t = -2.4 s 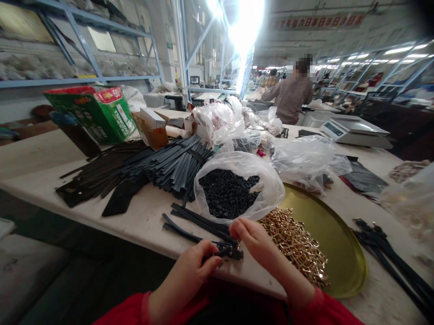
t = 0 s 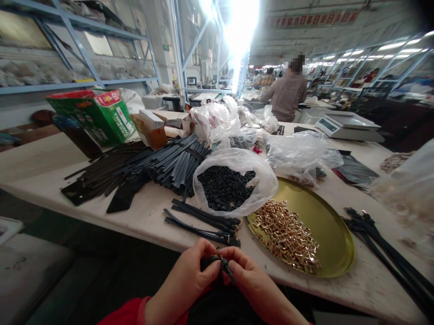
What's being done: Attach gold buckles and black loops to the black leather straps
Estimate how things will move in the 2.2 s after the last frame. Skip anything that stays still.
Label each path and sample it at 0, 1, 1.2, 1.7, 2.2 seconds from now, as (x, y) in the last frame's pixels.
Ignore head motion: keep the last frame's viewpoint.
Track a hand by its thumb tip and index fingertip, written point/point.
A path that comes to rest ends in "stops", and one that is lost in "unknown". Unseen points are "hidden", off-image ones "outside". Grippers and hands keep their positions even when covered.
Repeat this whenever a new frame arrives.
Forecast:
black leather strap: (216, 261) (221, 272) (222, 275) (223, 283) (225, 286)
left hand: (220, 262)/(216, 259) (221, 278)/(225, 274) (217, 281)/(232, 274) (218, 290)/(217, 306) (219, 291)/(216, 311)
right hand: (227, 263)/(221, 260) (227, 272)/(226, 273) (228, 275)/(226, 276) (229, 284)/(220, 276) (232, 282)/(222, 274)

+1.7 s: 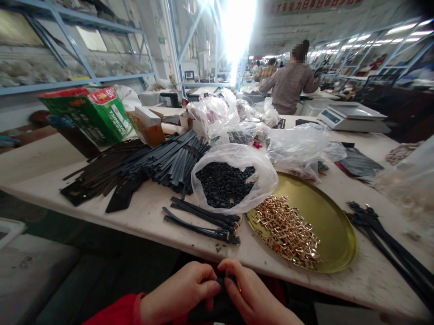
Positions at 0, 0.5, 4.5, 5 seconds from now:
bundle of buckled black straps: (203, 220) (203, 220) hidden outside

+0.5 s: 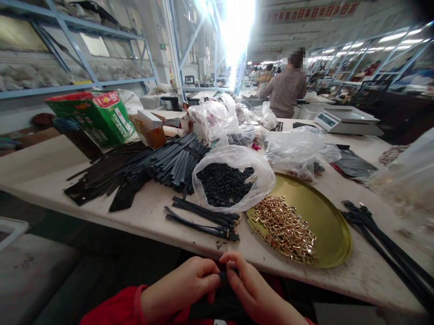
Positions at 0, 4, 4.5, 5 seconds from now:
bundle of buckled black straps: (203, 218) hidden outside outside

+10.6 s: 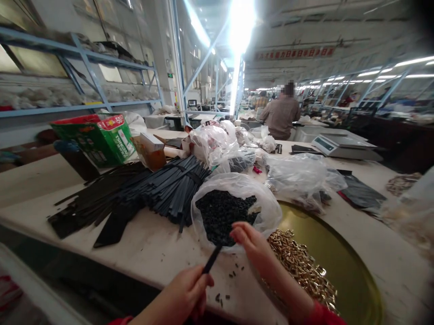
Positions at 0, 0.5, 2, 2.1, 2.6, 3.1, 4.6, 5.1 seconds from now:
black leather strap: (208, 266) (195, 264) (201, 264) (201, 264) (213, 260) (218, 264) hidden hidden
small black loop: hidden hidden hidden hidden (231, 250) (233, 261) (250, 257) (247, 256)
left hand: (212, 276)/(214, 288) (200, 265)/(208, 265) (207, 260)/(209, 252) (208, 261)/(209, 254) (205, 262)/(204, 265) (215, 271)/(212, 277) unknown
right hand: (237, 230)/(234, 232) (228, 220)/(231, 210) (233, 227)/(232, 229) (233, 228)/(231, 229) (229, 252)/(234, 258) (233, 266)/(235, 263) (252, 256)/(250, 251) unknown

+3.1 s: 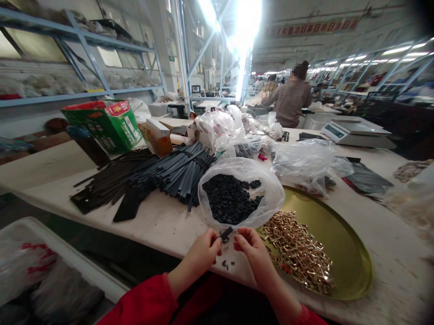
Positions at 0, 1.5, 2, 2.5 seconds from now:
small black loop: (237, 233) (252, 230) (250, 229) (247, 228)
right hand: (237, 237)/(239, 235) (254, 229)/(253, 225) unknown

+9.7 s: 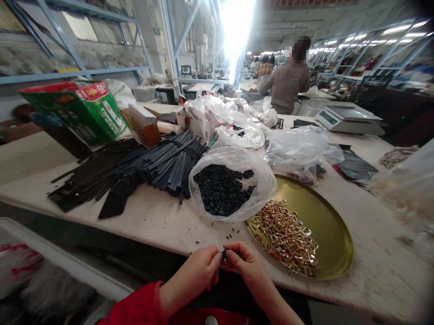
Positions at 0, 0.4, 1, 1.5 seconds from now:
black leather strap: (221, 257) (226, 260) (233, 256) (227, 240)
left hand: (222, 256)/(224, 270) (227, 264)/(228, 278) (229, 260)/(231, 261) (225, 248)/(227, 250)
right hand: (227, 252)/(225, 250) (231, 259)/(228, 257) (239, 248)/(237, 245) (258, 225)/(255, 228)

